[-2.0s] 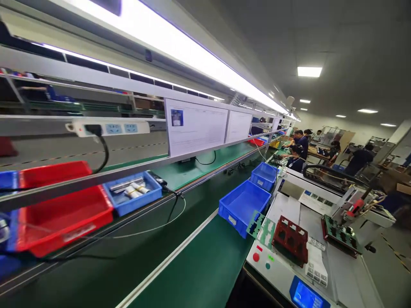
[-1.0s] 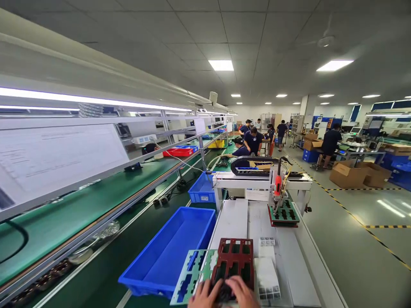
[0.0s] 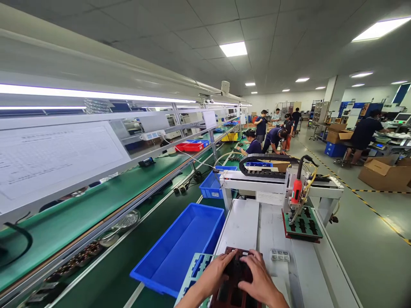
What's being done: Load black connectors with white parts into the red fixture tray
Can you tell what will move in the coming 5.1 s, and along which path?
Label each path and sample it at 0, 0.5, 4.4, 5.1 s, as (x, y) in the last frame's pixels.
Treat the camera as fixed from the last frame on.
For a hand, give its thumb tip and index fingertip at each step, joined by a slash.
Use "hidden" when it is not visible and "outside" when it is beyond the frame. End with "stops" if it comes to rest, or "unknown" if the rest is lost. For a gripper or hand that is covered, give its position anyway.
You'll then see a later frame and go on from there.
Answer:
black connector: (236, 265) (244, 262) (254, 266) (254, 266)
black connector: hidden hidden outside (254, 302)
right hand: (245, 281)/(241, 259) (245, 266)/(242, 256) outside outside/(250, 295)

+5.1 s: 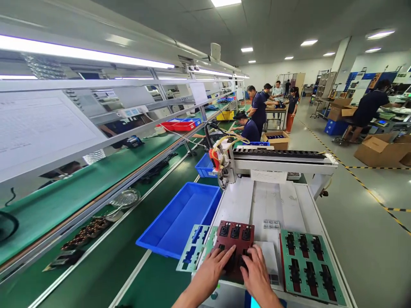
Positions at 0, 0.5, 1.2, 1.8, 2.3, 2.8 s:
green slotted cover plate: (198, 247) (198, 247) (198, 247) (198, 247) (199, 246) (224, 241)
black connector: (245, 262) (233, 261) (243, 263) stops
left hand: (218, 271)/(236, 245) (212, 269)/(233, 243) (214, 263)/(222, 238) (208, 255)/(211, 240) (186, 252)/(184, 262) unknown
right hand: (246, 267)/(242, 257) (232, 268)/(227, 253) (243, 268)/(240, 257) (240, 266)/(238, 255) (219, 262)/(216, 254) (240, 243)/(242, 235)

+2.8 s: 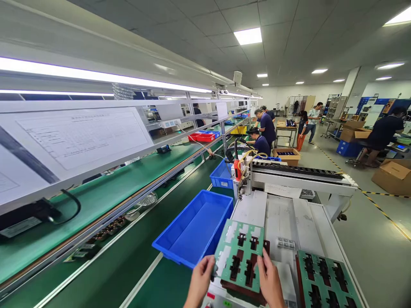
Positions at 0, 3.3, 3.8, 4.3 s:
green slotted cover plate: (240, 254) (254, 223) stops
large empty blue bin: (195, 228) (195, 228) (191, 241) (184, 242)

